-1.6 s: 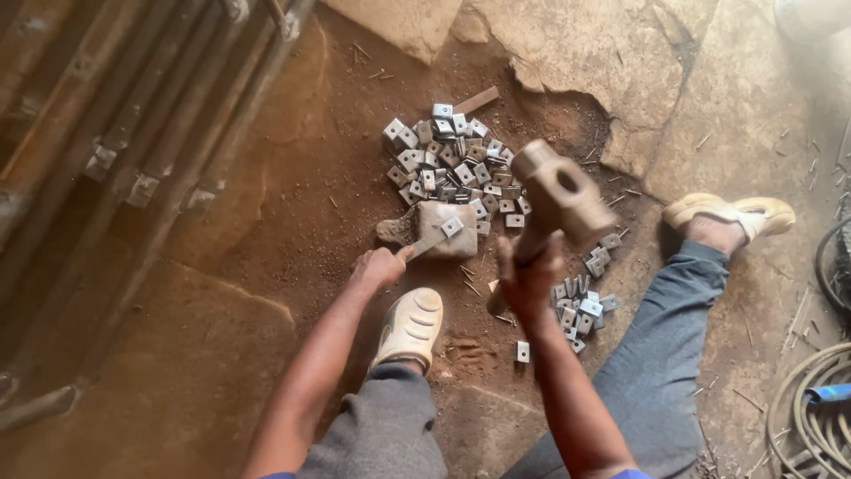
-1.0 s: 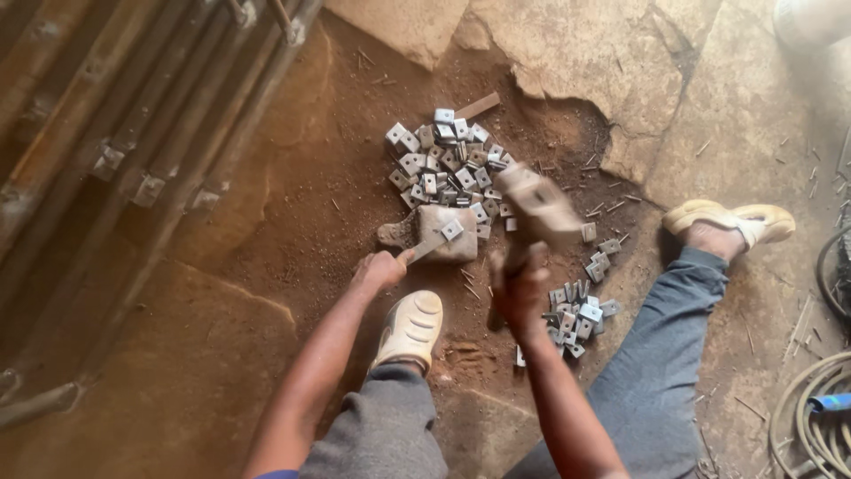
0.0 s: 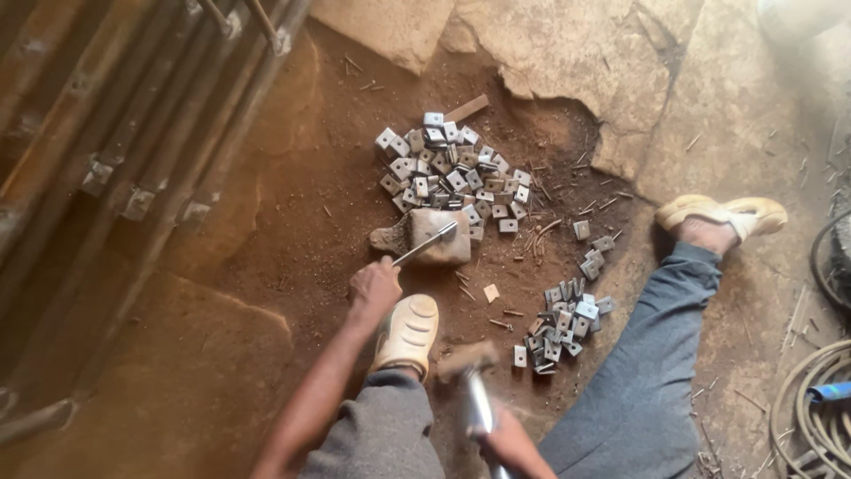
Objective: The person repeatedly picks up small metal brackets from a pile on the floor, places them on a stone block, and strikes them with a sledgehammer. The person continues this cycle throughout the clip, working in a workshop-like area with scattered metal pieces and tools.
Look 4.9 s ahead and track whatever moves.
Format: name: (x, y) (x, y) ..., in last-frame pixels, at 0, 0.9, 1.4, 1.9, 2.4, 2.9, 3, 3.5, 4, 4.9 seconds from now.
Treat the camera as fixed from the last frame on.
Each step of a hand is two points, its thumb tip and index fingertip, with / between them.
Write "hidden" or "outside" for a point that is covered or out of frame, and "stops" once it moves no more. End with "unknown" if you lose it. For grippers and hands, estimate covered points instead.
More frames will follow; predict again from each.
sledgehammer: (473, 381) (476, 387) (477, 395) (477, 395) (477, 395) (477, 395) (477, 395) (477, 395) (477, 395) (750, 303)
flat metal bar: (420, 247) (405, 249) (382, 262) (389, 272) (382, 275) (398, 271) (401, 273) (408, 259) stops
small metal bracket: hidden hidden hidden (556, 302) (508, 278) (449, 245) stops
left hand: (395, 270)/(387, 272) (386, 272)/(383, 279) (367, 289)/(365, 292) (365, 301)/(364, 305) (363, 301)/(361, 300) (373, 289)/(366, 299) (380, 285)/(371, 299) (389, 258)/(366, 282) (396, 258)/(373, 270) (398, 260)/(377, 275)
right hand: (475, 429)/(483, 395) (477, 411)/(496, 382) (513, 361)/(534, 345) (558, 309)/(553, 293) (498, 284)/(503, 274) (447, 247)/(450, 248) (449, 243)/(449, 241) (444, 246)/(440, 243) (465, 272)/(467, 263) (630, 280)/(653, 273)

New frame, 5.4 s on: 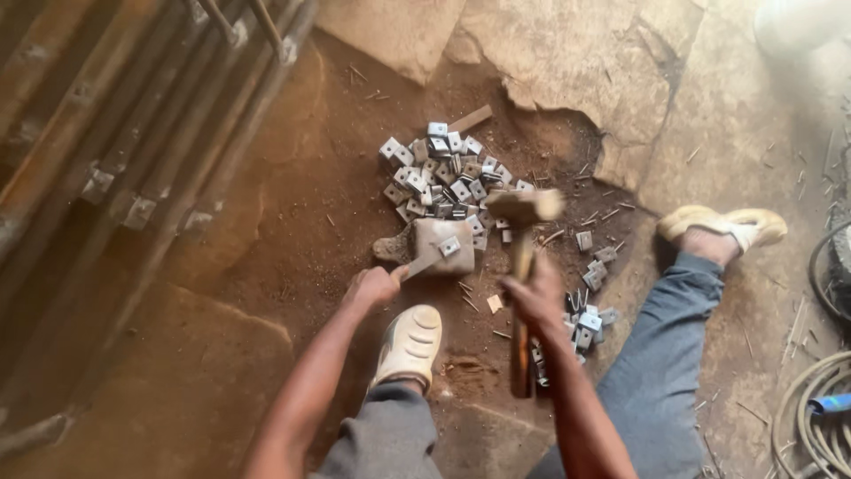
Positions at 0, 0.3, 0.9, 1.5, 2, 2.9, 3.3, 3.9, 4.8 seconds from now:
sledgehammer: (523, 234) (642, 227) (569, 214) (550, 227) (534, 230) (479, 403) (480, 407) (480, 409) (488, 410)
flat metal bar: (420, 263) (421, 261) (423, 260) (421, 258) (424, 259) (428, 273) (417, 290) (410, 278) (402, 307)
left hand: (404, 261)/(385, 279) (405, 264)/(382, 279) (407, 262)/(385, 276) (406, 262)/(384, 275) (407, 261)/(389, 283) (389, 295)/(387, 294) (387, 314)/(379, 322) (384, 301)/(378, 311) (377, 328)/(368, 332)
right hand: (504, 270)/(518, 253) (553, 241)/(573, 237) (521, 250)/(548, 239) (508, 268)/(527, 259) (500, 268)/(518, 256) (474, 438)/(492, 404) (477, 417)/(492, 398) (480, 408)/(489, 396) (591, 293)/(607, 285)

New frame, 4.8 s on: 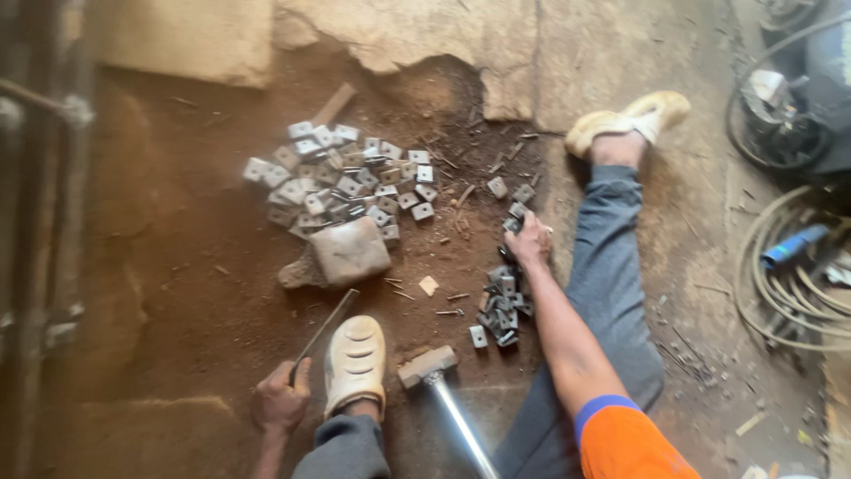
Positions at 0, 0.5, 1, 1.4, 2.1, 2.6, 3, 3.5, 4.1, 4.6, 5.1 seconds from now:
sledgehammer: (441, 391) (441, 391) (441, 391) (441, 391) (441, 391) (437, 384) (578, 227) (385, 215) (367, 240) (378, 216) (439, 181)
flat metal bar: (323, 327) (329, 305) (334, 288) (328, 284) (326, 276) (330, 271) stops
small metal bracket: (513, 224) (422, 253) (364, 250) (354, 251) (350, 249) (352, 245) stops
left hand: (304, 360)/(299, 367) (302, 341)/(300, 356) (303, 314)/(303, 339) (304, 302)/(300, 333) (307, 289)/(292, 312) (313, 286)/(296, 307) (315, 283)/(299, 307) stops
right hand: (509, 230)/(522, 215) (424, 261)/(426, 254) (368, 250)/(362, 252) (354, 258)/(352, 258) (374, 270)/(370, 240) (446, 409)/(449, 403) (470, 262)/(478, 263) (400, 261)/(409, 237) (389, 268)/(387, 246) (385, 251)/(386, 236) (407, 228)/(421, 215)

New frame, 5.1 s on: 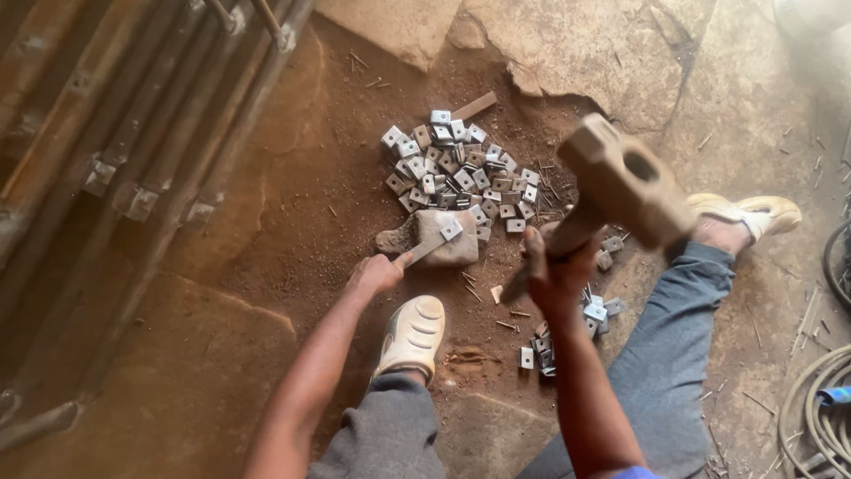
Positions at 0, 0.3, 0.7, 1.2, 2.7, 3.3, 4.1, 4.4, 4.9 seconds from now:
sledgehammer: (601, 206) (488, 238) (557, 213) (555, 205) (484, 397) (495, 403) stops
flat metal bar: (423, 249) (419, 248) (425, 248) (422, 249) (395, 224) (404, 288) (404, 289) (404, 292) (412, 290)
small metal bracket: (451, 229) (449, 229) (452, 229) (450, 230) (424, 189) hidden hidden hidden hidden
small metal bracket: hidden hidden hidden hidden hidden (621, 311) (649, 318) (649, 319) (614, 314)
small metal bracket: hidden hidden hidden hidden hidden hidden (627, 323) (624, 314) (532, 304)
left hand: (409, 254)/(385, 269) (410, 252)/(384, 265) (412, 254)/(386, 268) (409, 253)/(384, 268) (377, 258)/(373, 267) (380, 315)/(372, 317) (378, 316)/(370, 319) (379, 316)/(371, 319) (387, 314)/(383, 316)
right hand: (534, 237)/(553, 231) (489, 273)/(494, 252) (511, 253)/(531, 238) (516, 253)/(538, 240) (479, 413)/(493, 398) (601, 315)/(612, 310) (658, 328)/(653, 324) (658, 324)/(651, 306) (589, 315)/(610, 304)

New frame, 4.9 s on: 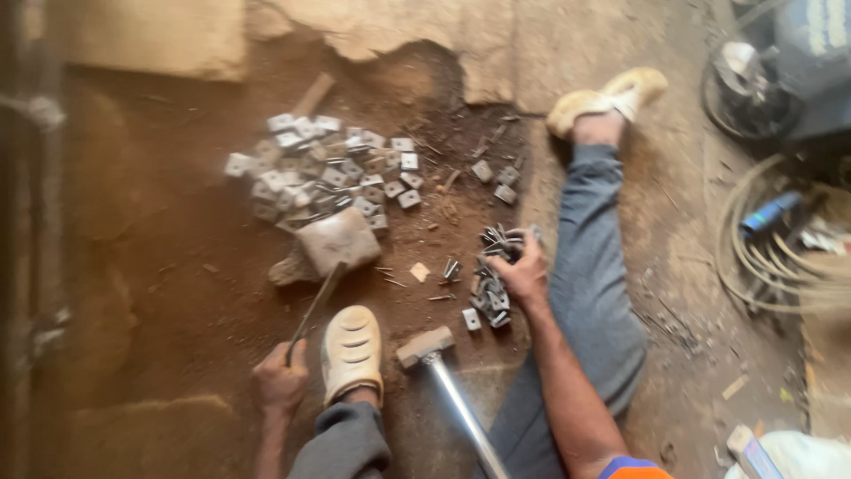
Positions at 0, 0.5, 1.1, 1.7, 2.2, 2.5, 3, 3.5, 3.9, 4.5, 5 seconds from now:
sledgehammer: (441, 375) (441, 375) (441, 375) (441, 375) (434, 334) (618, 200) (384, 207) (386, 221) (410, 153) (394, 175) (383, 209)
flat metal bar: (316, 306) (298, 302) (323, 273) (325, 266) stops
small metal bracket: (512, 245) (364, 223) (352, 237) stops
left hand: (299, 342)/(298, 344) (287, 339)/(284, 351) (298, 297)/(297, 325) (302, 281)/(293, 307) (304, 279)/(295, 300) (307, 280)/(295, 300) (304, 277)/(301, 302) (306, 275)/(296, 297) stops
right hand: (490, 256)/(506, 237) (359, 238)/(354, 225) (348, 241)/(340, 236) (396, 286)/(397, 261) (438, 375)/(441, 359) (476, 240)/(488, 237) (389, 255)/(394, 228) (390, 261)/(384, 242) (396, 216)/(411, 194) (399, 232)/(411, 207) (396, 249)/(393, 210)

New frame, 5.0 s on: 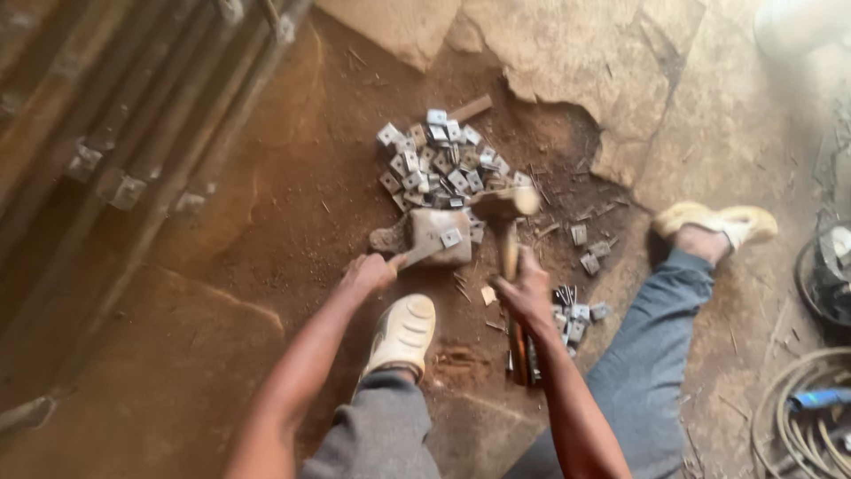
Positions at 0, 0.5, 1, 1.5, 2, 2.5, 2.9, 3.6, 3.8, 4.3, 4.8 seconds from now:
sledgehammer: (508, 232) (479, 243) (511, 236) (469, 377) (473, 391) stops
flat metal bar: (420, 253) (413, 253) (419, 251) (421, 243) (421, 252) (397, 246) (390, 253) (406, 276) (409, 275) (415, 259) (395, 250)
small metal bracket: (451, 238) (444, 238) (449, 236) (454, 226) (448, 246) (431, 213) (346, 173) stops
small metal bracket: (516, 302) (516, 302) (516, 302) (516, 302) (516, 302) (516, 302) (516, 302) (518, 302) (498, 271) (458, 240) (453, 232)
left hand: (405, 255)/(380, 266) (404, 252)/(380, 268) (403, 255)/(379, 268) (398, 261)/(385, 265) (388, 292)/(386, 294) (386, 265)/(379, 273) (365, 282)/(362, 284) (376, 301)/(372, 302) (378, 300)/(373, 301) (387, 273)/(376, 288) (365, 266)/(357, 284)
right hand: (497, 271)/(511, 237) (481, 279)/(487, 258) (487, 259)/(502, 259) (467, 420)/(470, 401) (461, 438)/(484, 391) (462, 429)/(482, 391) (484, 365)/(503, 352) (504, 304)/(527, 288) (486, 276)/(506, 256) (460, 246)/(457, 234) (453, 234)/(453, 230)

